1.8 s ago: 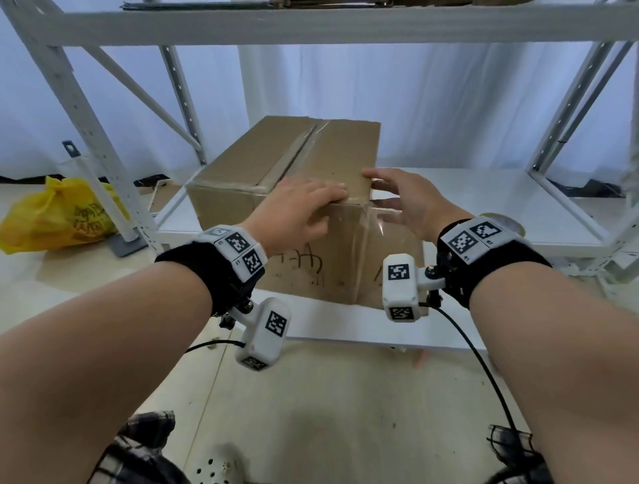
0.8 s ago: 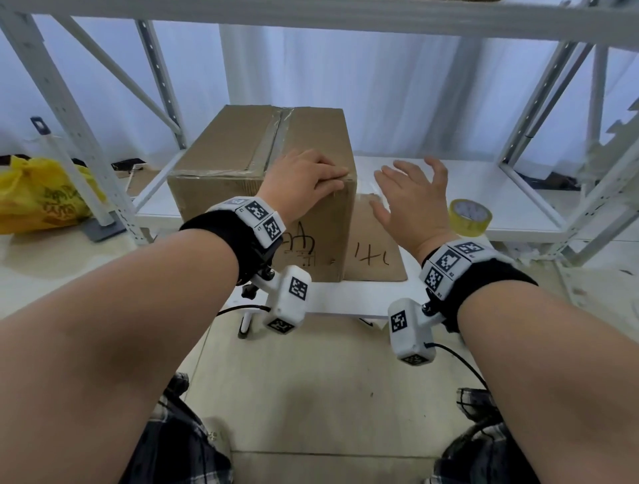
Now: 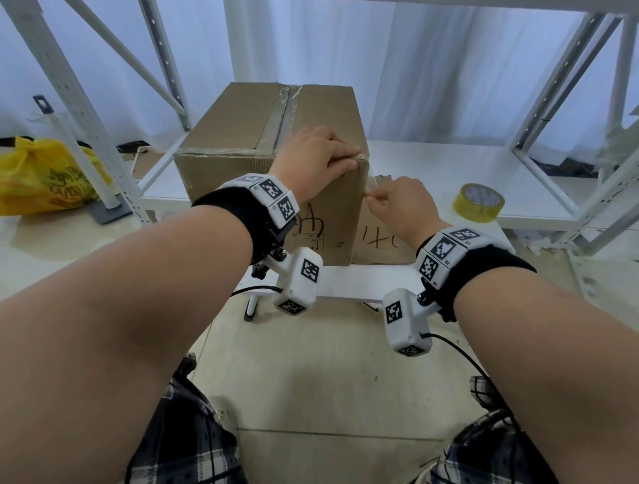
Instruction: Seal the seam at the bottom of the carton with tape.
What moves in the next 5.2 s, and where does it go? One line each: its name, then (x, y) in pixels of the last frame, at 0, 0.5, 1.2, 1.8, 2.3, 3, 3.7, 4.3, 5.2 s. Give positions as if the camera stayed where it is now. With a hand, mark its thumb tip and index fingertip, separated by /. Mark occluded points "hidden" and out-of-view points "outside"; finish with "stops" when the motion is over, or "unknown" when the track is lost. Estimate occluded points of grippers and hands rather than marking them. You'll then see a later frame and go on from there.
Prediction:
brown cardboard carton: (278, 163) (278, 163) (278, 163) (278, 163) (278, 163) (278, 163) (278, 163) (280, 162) (256, 182)
left hand: (354, 158)/(357, 145) (352, 158)/(357, 145) (361, 160)/(353, 152) (336, 163)/(338, 139) (335, 163)/(337, 139) (334, 165)/(336, 140) (312, 156)/(326, 138) (263, 141)/(264, 134) (171, 142)/(178, 139)
right hand: (373, 193)/(373, 201) (365, 200)/(366, 213) (389, 190)/(370, 181) (364, 174)/(365, 174) (351, 166)/(353, 144) (344, 206)/(348, 151) (337, 156)/(350, 152) (286, 145)/(289, 119) (340, 138)/(374, 126)

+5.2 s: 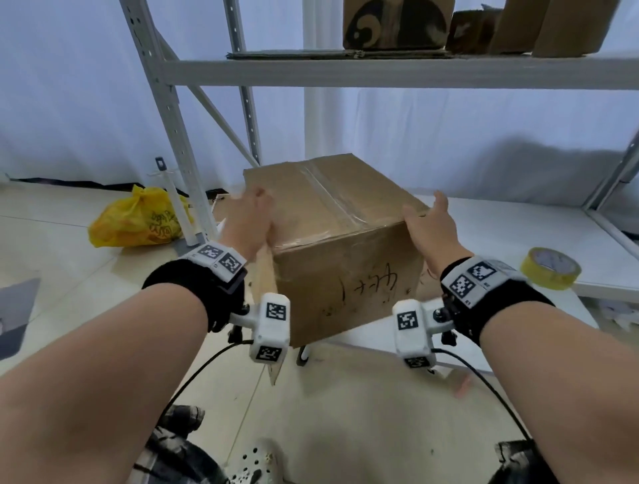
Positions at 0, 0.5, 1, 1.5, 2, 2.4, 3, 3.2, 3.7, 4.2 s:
brown cardboard carton: (332, 239) (335, 233) (333, 239) (347, 235) (354, 230) (354, 231) (346, 227) (348, 226) (360, 227) (380, 231)
left hand: (268, 204)/(272, 200) (315, 207)/(337, 200) (369, 252)/(355, 210) (322, 200)/(309, 197) (287, 183)/(271, 185) (287, 206)/(286, 218) (331, 228)/(337, 207) (384, 233)/(380, 215) (328, 204)/(304, 195) (351, 202)/(330, 201)
right hand: (410, 204)/(441, 194) (347, 211)/(385, 195) (387, 205)/(393, 200) (419, 199)/(427, 195) (426, 201)/(441, 197) (404, 200)/(425, 191) (378, 201)/(374, 191) (392, 202)/(394, 194) (418, 203)/(424, 227) (457, 202)/(454, 208)

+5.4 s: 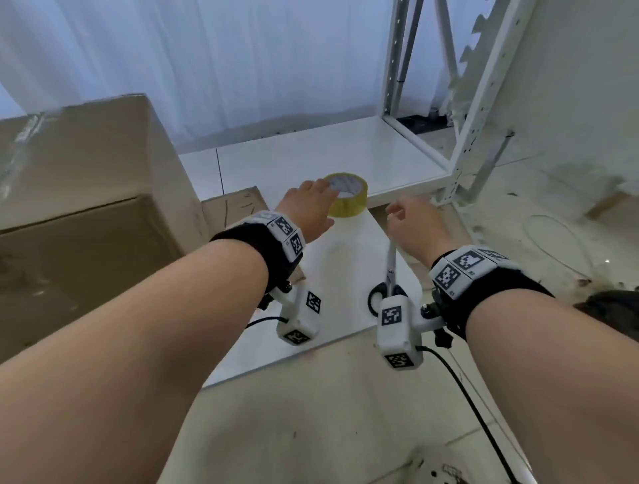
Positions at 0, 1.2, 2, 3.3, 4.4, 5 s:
yellowish roll of clear packing tape: (344, 195) (291, 182) outside outside (17, 275) (1, 261)
left hand: (332, 218)/(335, 188) (295, 177)/(282, 188) outside outside outside outside
right hand: (397, 214)/(389, 213) (305, 163)/(295, 159) outside outside outside outside

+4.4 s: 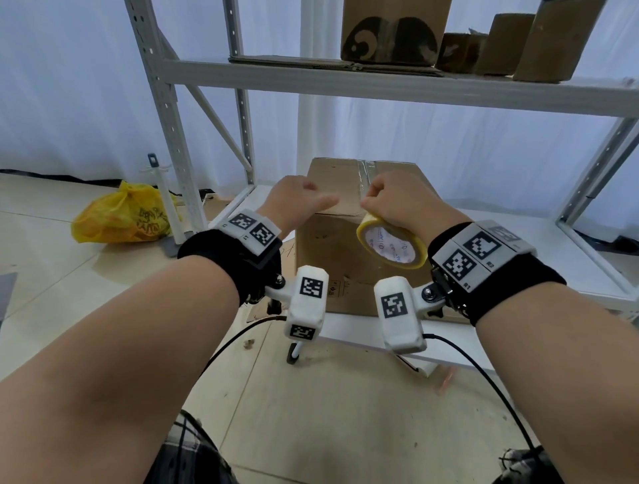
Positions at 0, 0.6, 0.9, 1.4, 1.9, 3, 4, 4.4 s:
yellowish roll of clear packing tape: (391, 240) (417, 233) (412, 239) (396, 241) (398, 207) (395, 204) (383, 205) (367, 207)
left hand: (338, 194)/(317, 188) (333, 211)/(328, 228) (327, 165)/(339, 208) (323, 195)/(325, 205) (327, 200)/(331, 210) (330, 202)/(323, 219) (303, 207)/(276, 227) (300, 218)/(265, 229)
right hand: (361, 198)/(365, 205) (369, 198)/(374, 201) (362, 207)/(368, 210) (351, 220)/(362, 175) (365, 182)/(372, 174) (376, 166)/(406, 168) (355, 188)/(383, 167) (338, 202)/(361, 173)

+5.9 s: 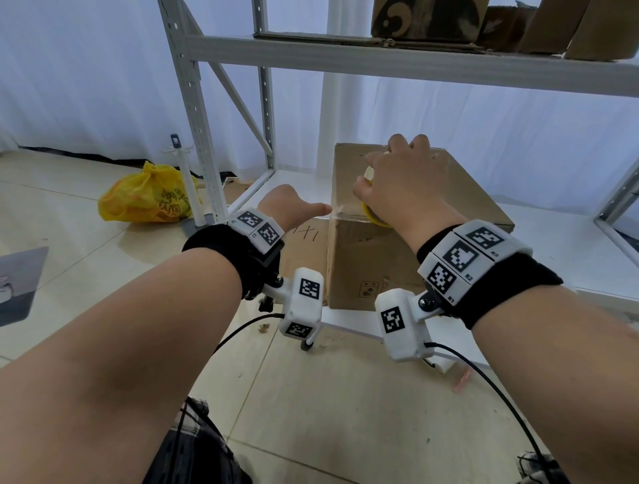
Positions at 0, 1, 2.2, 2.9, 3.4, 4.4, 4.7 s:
yellowish roll of clear packing tape: (384, 194) (392, 193) (394, 195) (395, 195) (395, 193) (406, 191) (406, 190)
left hand: (330, 207)/(296, 217) (330, 228)/(318, 241) (329, 242)/(327, 251) (332, 246)/(330, 251) (316, 226)/(319, 227) (344, 235)/(351, 194) (354, 230)/(352, 183)
right hand: (362, 175)/(371, 165) (368, 171)/(388, 152) (372, 174)/(392, 153) (373, 174)/(393, 155) (373, 176)/(392, 156) (378, 173)/(405, 151) (382, 171)/(405, 151)

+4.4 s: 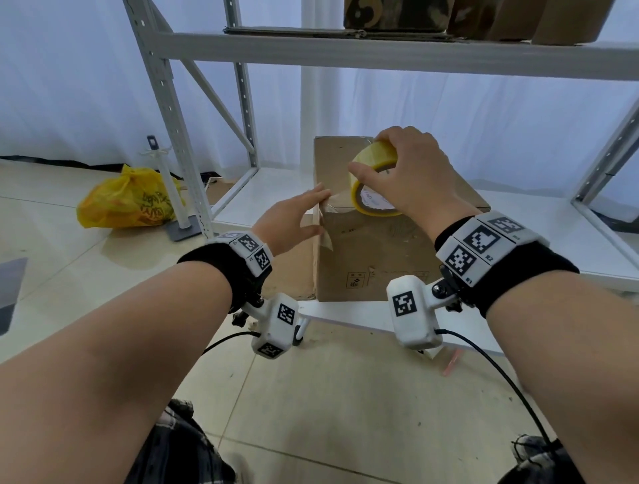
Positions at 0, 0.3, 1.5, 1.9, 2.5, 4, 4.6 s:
yellowish roll of clear packing tape: (379, 181) (379, 179) (383, 178) (385, 177) (400, 183) (434, 177) (428, 177)
left hand: (323, 228)/(328, 187) (332, 222)/(328, 176) (328, 208)/(333, 202) (327, 206)/(328, 208) (341, 216)/(347, 200) (372, 208)/(380, 200) (333, 213)/(330, 212)
right hand: (350, 164)/(376, 141) (354, 161)/(376, 141) (363, 143)/(397, 136) (361, 158)/(397, 134) (371, 174)/(405, 142) (412, 160)/(452, 136) (410, 152)/(449, 136)

